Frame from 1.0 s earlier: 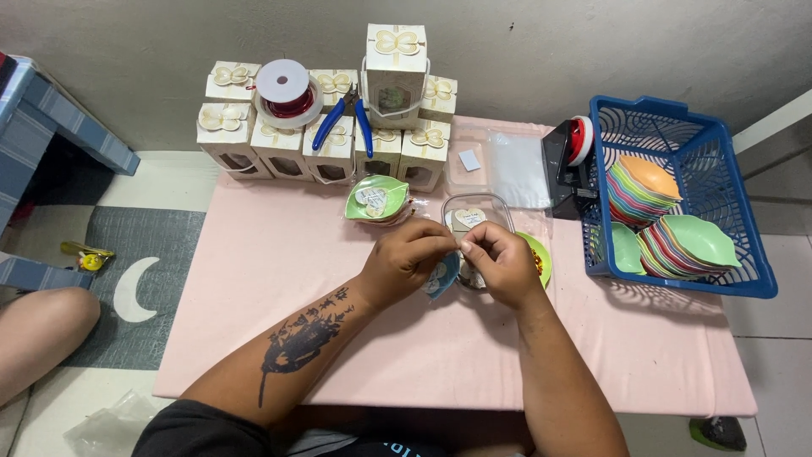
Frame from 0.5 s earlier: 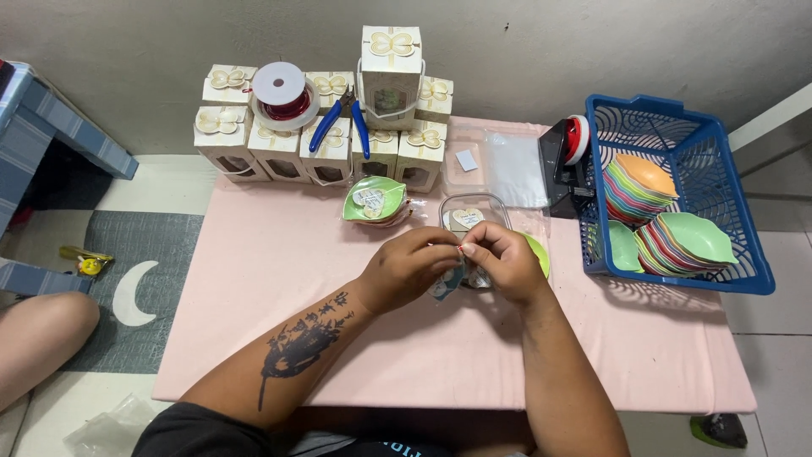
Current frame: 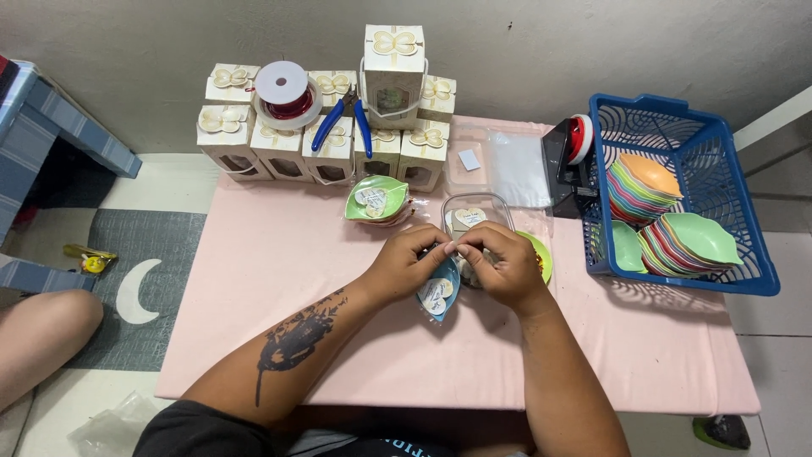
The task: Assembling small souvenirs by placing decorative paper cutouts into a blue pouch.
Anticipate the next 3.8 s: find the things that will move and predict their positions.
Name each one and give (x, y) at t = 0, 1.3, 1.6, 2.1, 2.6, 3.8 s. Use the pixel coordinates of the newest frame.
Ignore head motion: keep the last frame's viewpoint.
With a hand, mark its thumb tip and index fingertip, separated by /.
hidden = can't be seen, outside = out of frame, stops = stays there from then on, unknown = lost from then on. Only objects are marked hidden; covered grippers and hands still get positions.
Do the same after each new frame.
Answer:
blue leaf-shaped dish in a clear pouch with paper tags: (438, 291) (453, 238) (449, 233) (430, 219) (383, 188) (392, 195)
left hand: (451, 244)/(453, 250) (431, 232)/(431, 210) (436, 232)/(434, 199) (425, 244)/(431, 185) (378, 221)/(382, 161) (399, 219)/(393, 182)
right hand: (457, 242)/(454, 245) (503, 219)/(495, 220) (482, 225)/(484, 222) (467, 237)/(467, 224) (462, 237)/(462, 224) (459, 237)/(454, 237)

